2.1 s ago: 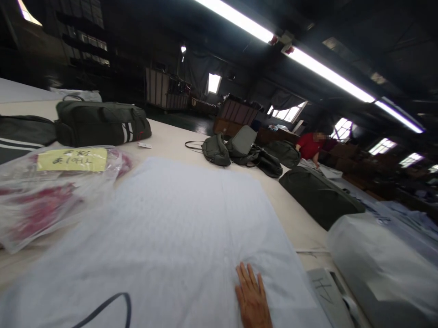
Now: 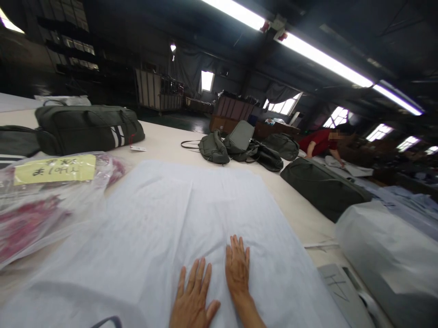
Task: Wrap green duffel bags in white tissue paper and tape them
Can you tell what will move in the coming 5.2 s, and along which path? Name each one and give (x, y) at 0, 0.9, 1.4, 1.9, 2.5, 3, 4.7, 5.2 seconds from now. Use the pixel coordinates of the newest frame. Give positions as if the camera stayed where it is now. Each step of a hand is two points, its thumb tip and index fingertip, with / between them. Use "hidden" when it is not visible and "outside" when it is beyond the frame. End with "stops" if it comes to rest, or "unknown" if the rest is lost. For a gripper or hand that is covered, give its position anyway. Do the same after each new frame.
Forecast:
small piece of clear tape: hidden hidden hidden hidden hidden outside (209, 197) (209, 201)
left hand: (207, 293)/(211, 266) (202, 299)/(217, 270) (207, 299)/(216, 278) stops
right hand: (228, 247)/(230, 237) (211, 241)/(214, 230) (211, 214)/(211, 208) (206, 207)/(210, 200) (316, 272)/(309, 269) outside (210, 197)/(210, 194) (207, 202)/(213, 197)

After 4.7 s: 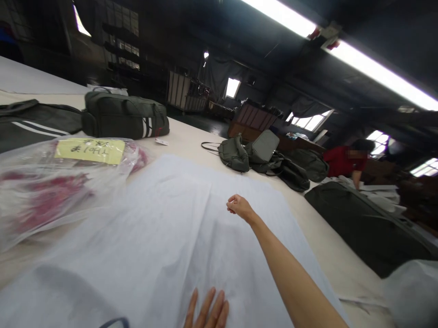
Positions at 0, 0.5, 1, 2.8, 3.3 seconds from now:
right hand: (228, 206)/(228, 202) (223, 210)/(229, 206) (261, 240)/(260, 240) outside (220, 320)/(226, 310)

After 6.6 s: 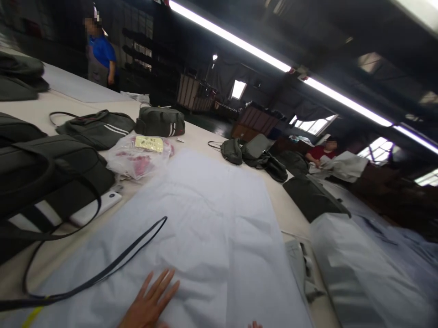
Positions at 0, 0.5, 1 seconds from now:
white tissue paper sheet: (195, 237) (195, 237) (195, 253)
left hand: (160, 327)/(179, 286) outside/(178, 288) outside/(179, 292)

